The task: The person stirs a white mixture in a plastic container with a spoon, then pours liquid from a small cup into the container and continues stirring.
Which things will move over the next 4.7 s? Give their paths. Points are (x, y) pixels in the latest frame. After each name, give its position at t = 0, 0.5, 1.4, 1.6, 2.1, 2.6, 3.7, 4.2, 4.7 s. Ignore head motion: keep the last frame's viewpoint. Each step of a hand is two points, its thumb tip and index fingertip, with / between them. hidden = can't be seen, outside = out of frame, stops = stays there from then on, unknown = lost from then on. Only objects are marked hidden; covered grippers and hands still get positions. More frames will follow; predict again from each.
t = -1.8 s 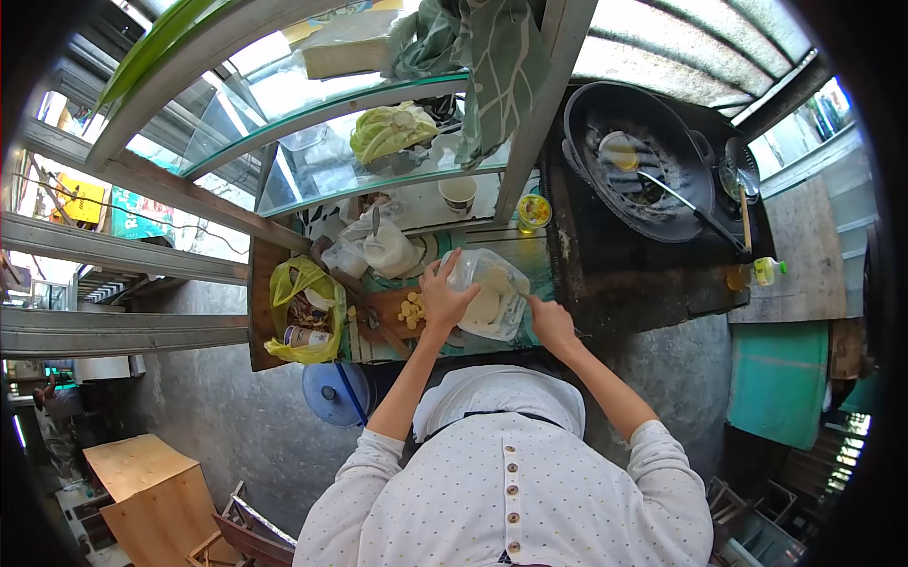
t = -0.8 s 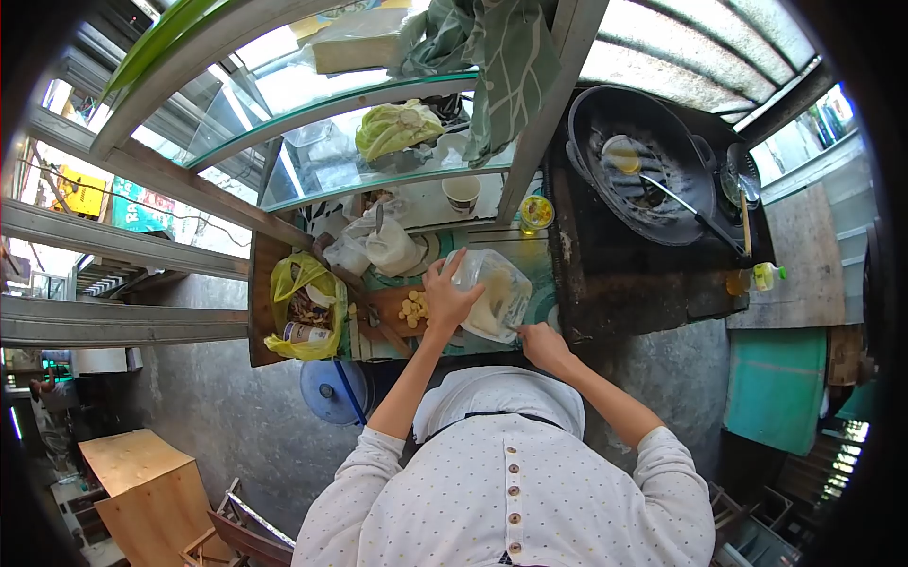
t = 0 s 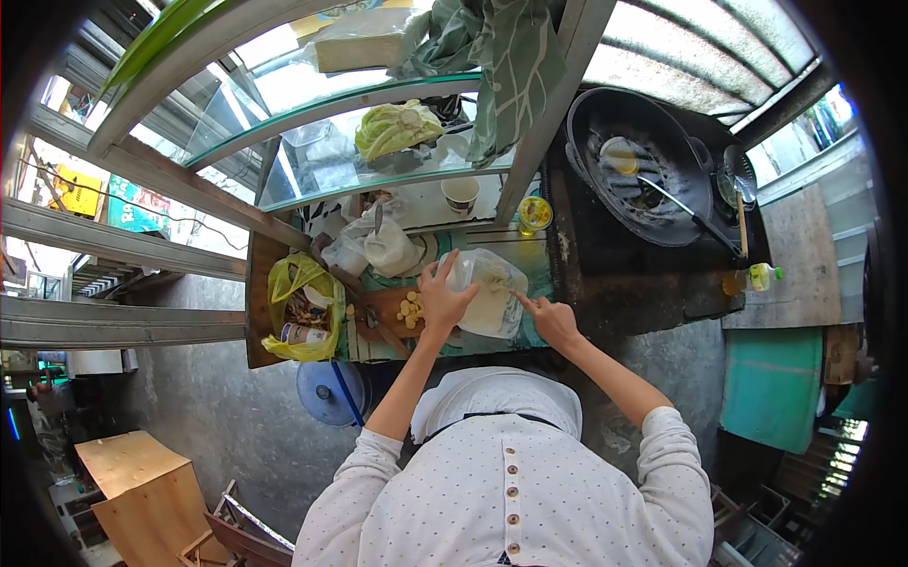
metal spoon: (509, 291) (513, 287) (513, 280) (522, 291) (504, 308) (521, 295) (519, 300) (522, 310) (521, 312)
left hand: (474, 289)/(456, 251) (473, 284)/(456, 247) (486, 285)/(470, 245) (484, 286)/(469, 246) (473, 287)/(462, 247) (476, 287)/(464, 247) (484, 289)/(472, 250) stops
right hand: (537, 311)/(522, 295) (541, 304)/(524, 290) (533, 298)/(521, 284) (541, 309)/(534, 297) (516, 312)/(513, 307) (538, 310)/(536, 308) (531, 313)/(527, 310) (532, 312)/(531, 313) (533, 324)/(529, 320)

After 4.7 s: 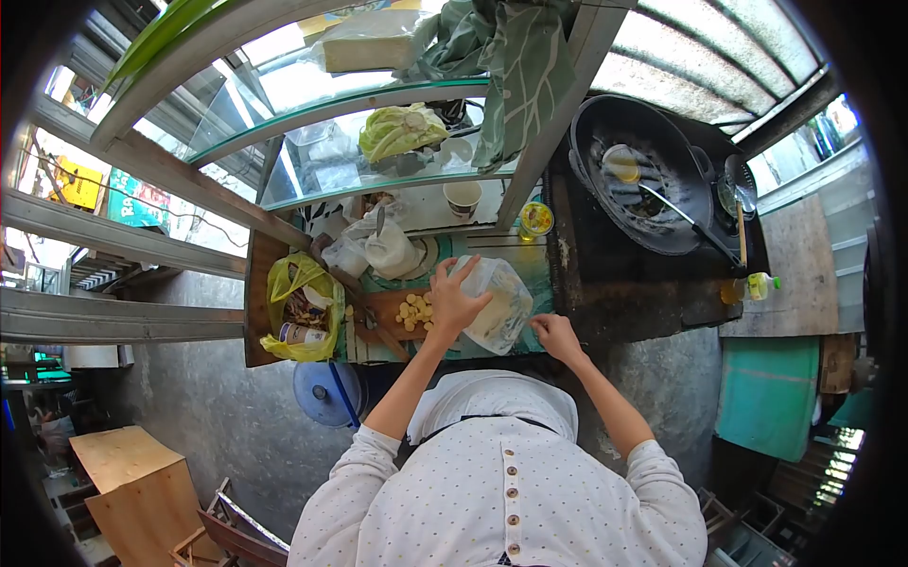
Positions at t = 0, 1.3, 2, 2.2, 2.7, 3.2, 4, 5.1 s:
metal spoon: (521, 318) (522, 310) (519, 319) (511, 336) (509, 336) (511, 330) (520, 309) (524, 312)

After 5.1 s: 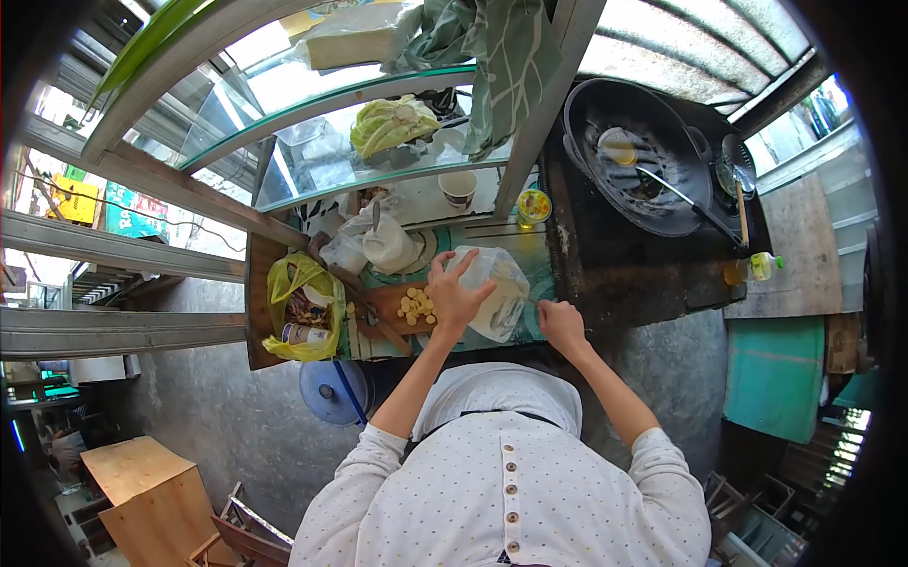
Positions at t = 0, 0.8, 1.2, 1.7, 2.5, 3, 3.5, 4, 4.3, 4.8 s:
metal spoon: (526, 301) (518, 307) (515, 326) (524, 317) (507, 334) (520, 306) (514, 321) (514, 325) (518, 315) (522, 308)
left hand: (490, 283)/(475, 252) (484, 287)/(473, 255) (483, 286)/(471, 254) (457, 288)/(443, 258) (471, 291)/(458, 260) (462, 288)/(448, 259) (471, 286)/(457, 258) (479, 282)/(465, 255) (484, 281)/(471, 254) (489, 279)/(474, 250)
right hand: (537, 318)/(539, 320) (532, 313)/(535, 315) (529, 330)/(528, 329) (537, 327)/(537, 319) (523, 340)/(523, 339) (539, 312)/(537, 306) (529, 320)/(530, 322) (530, 314)/(531, 316) stops

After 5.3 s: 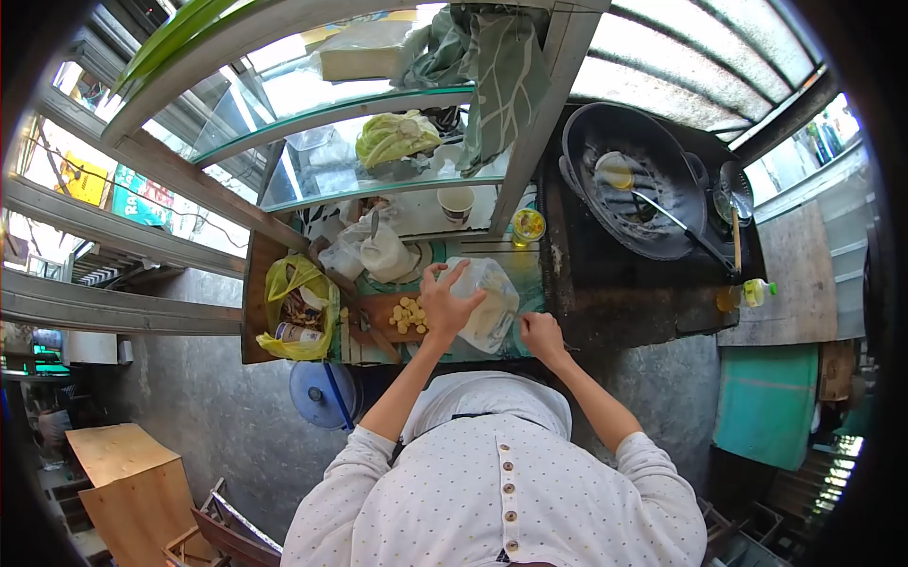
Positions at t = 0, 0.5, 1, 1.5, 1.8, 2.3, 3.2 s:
metal spoon: (512, 315) (512, 319) (509, 329) (510, 331) (505, 341) (506, 339) (511, 321)

